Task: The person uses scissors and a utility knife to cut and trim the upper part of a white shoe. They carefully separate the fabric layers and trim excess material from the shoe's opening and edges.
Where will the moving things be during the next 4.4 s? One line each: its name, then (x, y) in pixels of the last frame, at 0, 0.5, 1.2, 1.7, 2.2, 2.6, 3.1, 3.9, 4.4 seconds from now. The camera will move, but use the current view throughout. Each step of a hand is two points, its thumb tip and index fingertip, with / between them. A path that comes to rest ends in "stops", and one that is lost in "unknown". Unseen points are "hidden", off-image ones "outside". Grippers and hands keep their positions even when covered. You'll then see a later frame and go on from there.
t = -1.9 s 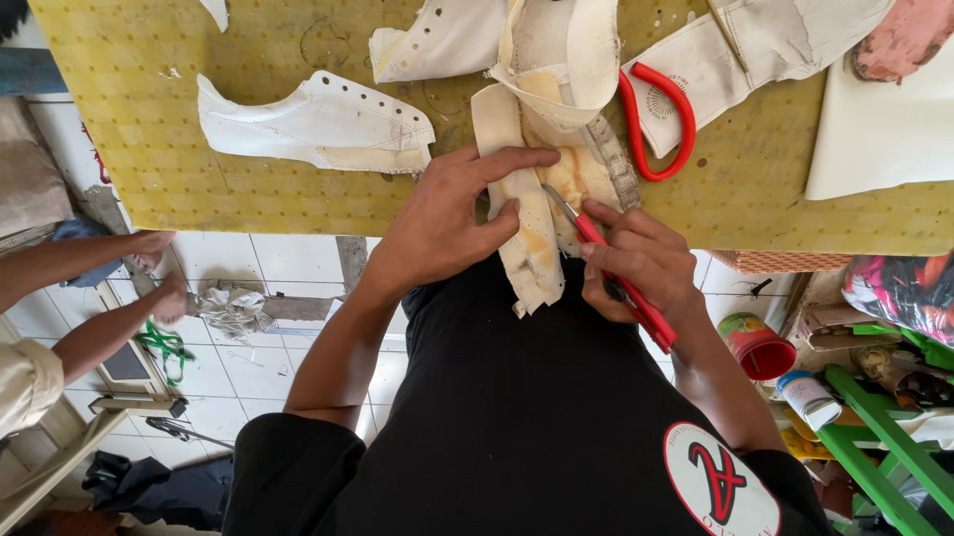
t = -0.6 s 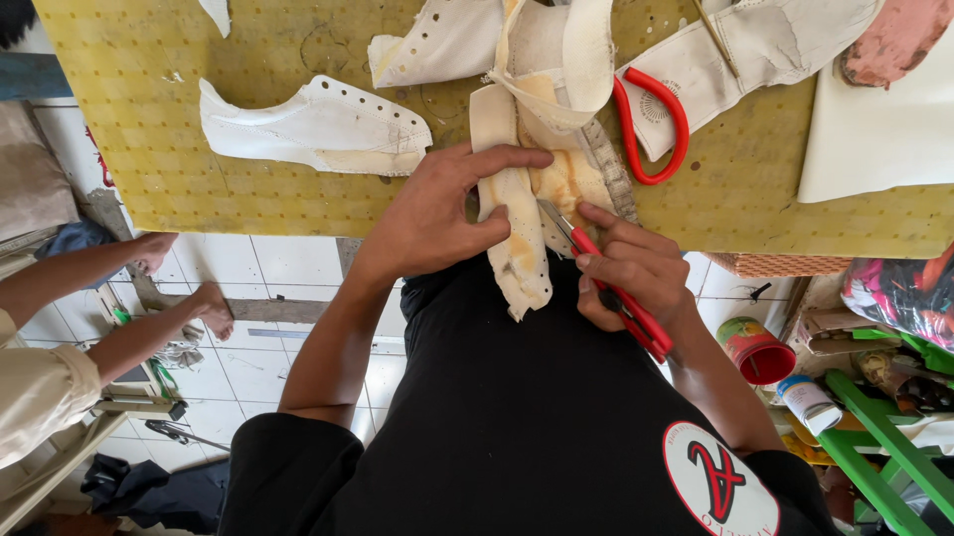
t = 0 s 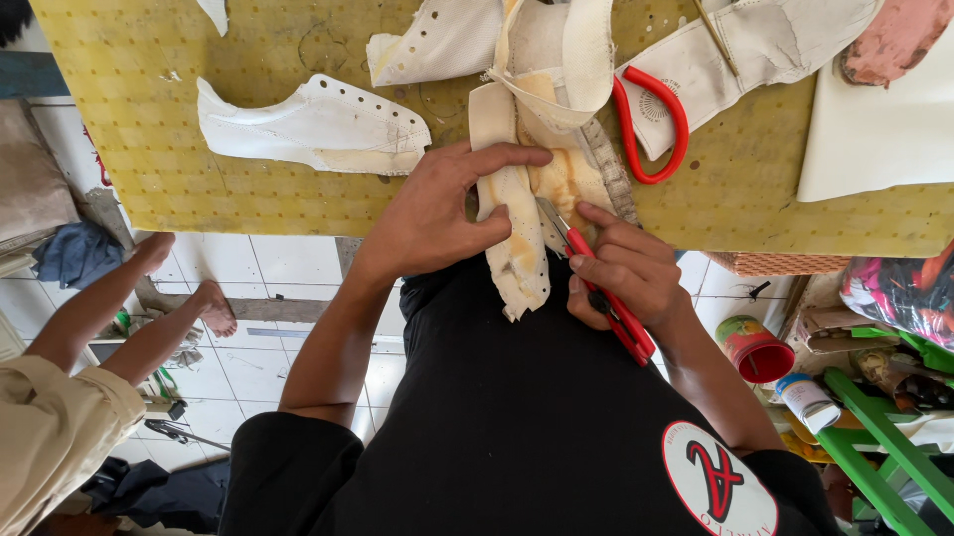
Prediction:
white shoe upper with cream lining: (552, 137) (553, 136) (551, 137) (549, 138) (547, 138) (546, 137) (566, 110) (546, 110) (557, 108)
red utility knife: (599, 286) (620, 290) (590, 290) (586, 288) (590, 293) (586, 288) (640, 277) (604, 276) (596, 272)
left hand: (502, 211)/(555, 150) (533, 214)/(549, 201) (512, 209)/(549, 186) (513, 208)/(553, 183) (510, 213)/(557, 180) (515, 218)/(553, 160) (529, 204)/(479, 78) (507, 208)/(486, 119) (522, 205)/(543, 172)
right hand: (568, 271)/(568, 265) (585, 276)/(584, 266) (560, 272)/(565, 260) (558, 270)/(557, 261) (562, 276)/(560, 265) (559, 274)/(559, 263) (609, 269)/(623, 249) (578, 258)/(587, 242) (569, 257)/(578, 245)

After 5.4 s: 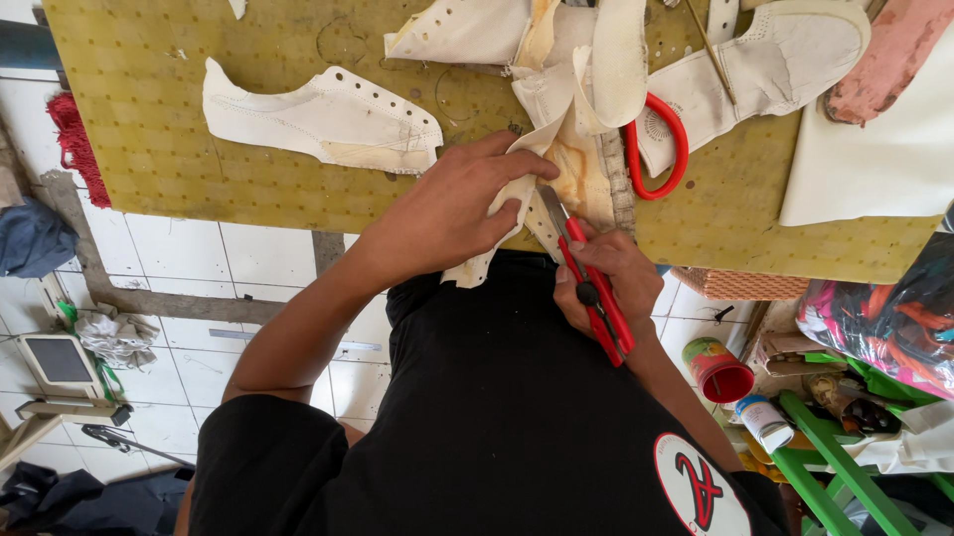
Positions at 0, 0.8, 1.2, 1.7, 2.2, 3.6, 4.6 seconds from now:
white shoe upper with cream lining: (571, 119) (571, 118) (569, 119) (566, 119) (554, 94) (516, 104) (524, 130)
red utility knife: (587, 278) (588, 280) (577, 281) (579, 282) (747, 277) (807, 101) (807, 101)
scissors with red and green handles: (656, 144) (656, 144) (656, 144) (656, 144) (656, 144) (623, 174) (660, 131)
left hand: (508, 207)/(548, 178) (500, 206)/(551, 175) (496, 206)/(549, 177) (492, 202)/(545, 181) (513, 203)/(517, 160) (487, 150)/(470, 162) (519, 169)/(490, 197)
right hand: (560, 266)/(571, 252) (560, 272)/(577, 250) (553, 269)/(568, 252) (553, 270)/(567, 252) (695, 229)/(723, 215) (620, 197)/(653, 101) (558, 156)/(637, 120)

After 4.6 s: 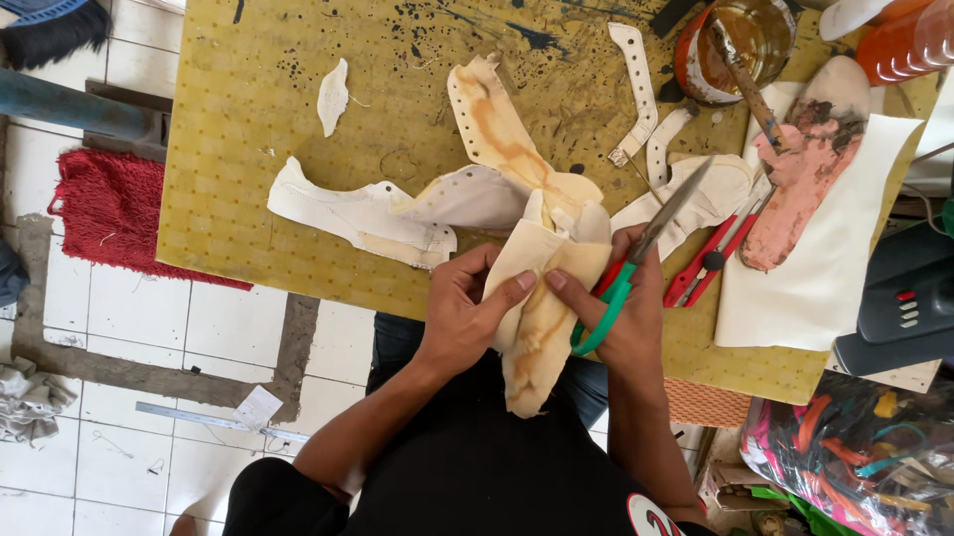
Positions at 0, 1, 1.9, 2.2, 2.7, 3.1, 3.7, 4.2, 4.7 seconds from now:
white shoe upper with cream lining: (540, 246) (559, 268) (549, 271) (551, 276) (548, 285) (542, 286) (546, 297) (540, 264) (571, 262)
scissors with red and green handles: (634, 261) (703, 388) (663, 320) (676, 312) (660, 302) (665, 284) (655, 291) (706, 314) (616, 406)
left hand: (536, 272)/(511, 290) (590, 341)/(565, 350) (557, 315)/(537, 291) (554, 308)/(546, 310) (552, 306)/(537, 317) (560, 323)/(539, 303) (564, 327)/(565, 324) (544, 294)/(537, 278) (571, 302)/(561, 294)
right hand: (560, 268)/(617, 251) (587, 331)/(668, 329) (584, 316)/(662, 292) (586, 314)/(662, 286) (573, 325)/(654, 277) (574, 319)/(645, 269) (576, 340)/(643, 281) (656, 361)/(680, 294) (628, 443)/(561, 412)

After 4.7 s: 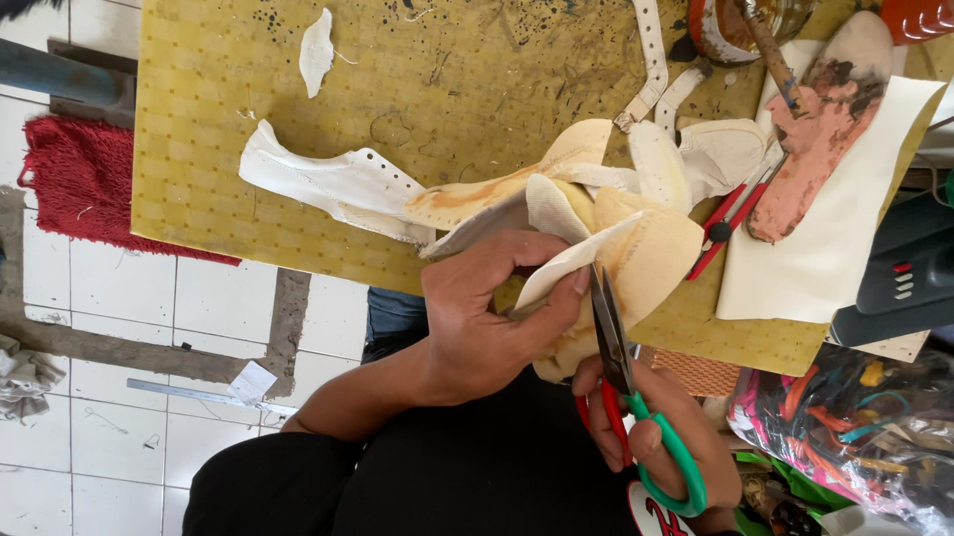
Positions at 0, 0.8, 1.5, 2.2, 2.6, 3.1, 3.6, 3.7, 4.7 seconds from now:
white shoe upper with cream lining: (581, 226) (589, 230) (589, 231) (600, 256) (608, 247) (596, 274) (596, 278) (595, 279) (591, 284)
scissors with red and green handles: (626, 380) (636, 386) (636, 390) (770, 282) (734, 286) (712, 283) (676, 304) (677, 305) (663, 301)
left hand: (580, 270)/(569, 262) (586, 292)/(580, 285) (589, 289)/(581, 278) (602, 286)/(587, 273) (591, 299)/(580, 293) (605, 311)/(589, 284) (600, 316)/(576, 291) (596, 312)/(573, 287) (589, 327)/(578, 289)
right hand: (641, 419)/(566, 386) (649, 415)/(575, 388) (663, 431)/(579, 408) (628, 312)/(704, 260) (601, 327)/(697, 276) (629, 316)/(672, 274) (615, 327)/(647, 271) (613, 327)/(640, 272) (601, 336)/(630, 274)

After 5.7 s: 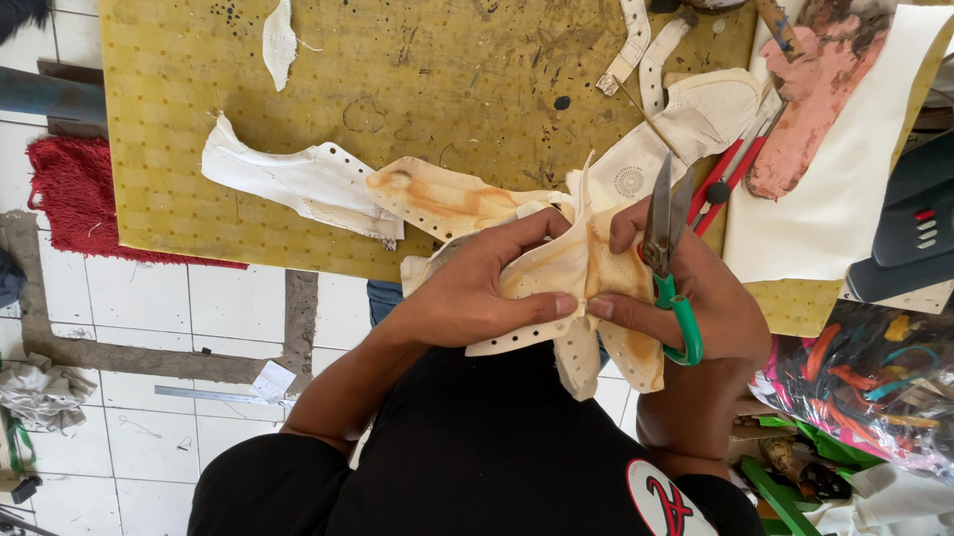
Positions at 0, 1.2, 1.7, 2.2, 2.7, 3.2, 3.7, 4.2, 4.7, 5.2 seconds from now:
white shoe upper with cream lining: (571, 265) (543, 187) (531, 235) (545, 278) (567, 241) (557, 182) (507, 160) (484, 184) (501, 195) (514, 192)
scissors with red and green handles: (660, 261) (669, 262) (678, 252) (698, 279) (713, 227) (718, 276) (542, 307) (576, 338) (560, 269) (632, 238)
left hand: (577, 301)/(563, 263) (498, 222)/(511, 210) (538, 240)/(539, 226) (548, 254)/(577, 259) (638, 184)/(610, 168) (527, 267)/(503, 145) (493, 257)/(480, 251) (488, 273)/(487, 247) (502, 254)/(502, 238) (526, 266)/(525, 248)
right hand: (593, 304)/(624, 253) (576, 266)/(651, 255) (571, 288)/(644, 246) (587, 314)/(661, 269) (602, 238)/(683, 211) (632, 240)/(704, 248) (503, 270)/(548, 279) (540, 354)/(563, 307) (520, 256)/(554, 240) (555, 243)/(605, 237)

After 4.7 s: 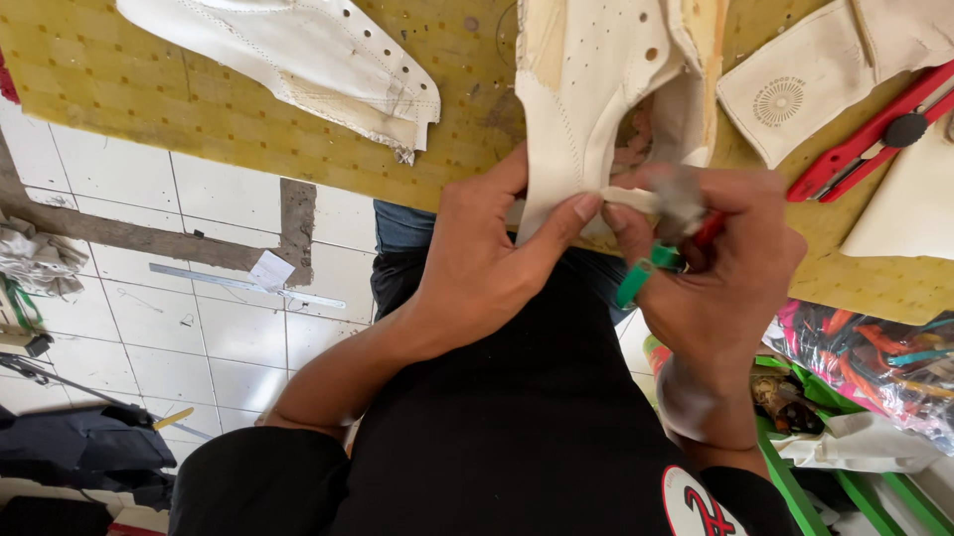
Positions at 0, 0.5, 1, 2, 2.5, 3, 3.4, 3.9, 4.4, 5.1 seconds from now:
white shoe upper with cream lining: (604, 97) (631, 95) (676, 79) (795, 96) (790, 99) (777, 106) (774, 104) (770, 113) (764, 119) (763, 123)
scissors with red and green handles: (674, 231) (826, 203) (878, 275) (773, 290) (771, 285) (761, 285) (841, 274) (764, 288) (730, 294) (769, 289)
left hand: (593, 200)/(590, 170) (628, 225)/(629, 193) (659, 179)/(655, 156) (763, 167)/(718, 178) (757, 169)/(710, 174) (745, 173)/(719, 170) (741, 166)/(710, 167) (739, 176)/(712, 175) (739, 176)/(700, 177) (738, 180)/(710, 183)
right hand: (611, 201)/(675, 185) (679, 192)/(769, 193) (760, 304)/(838, 243) (808, 331)/(719, 310) (812, 330)/(723, 312) (802, 335)/(709, 305) (885, 314)/(759, 293) (806, 329)/(719, 331) (721, 322)/(698, 303) (801, 326)/(717, 321)

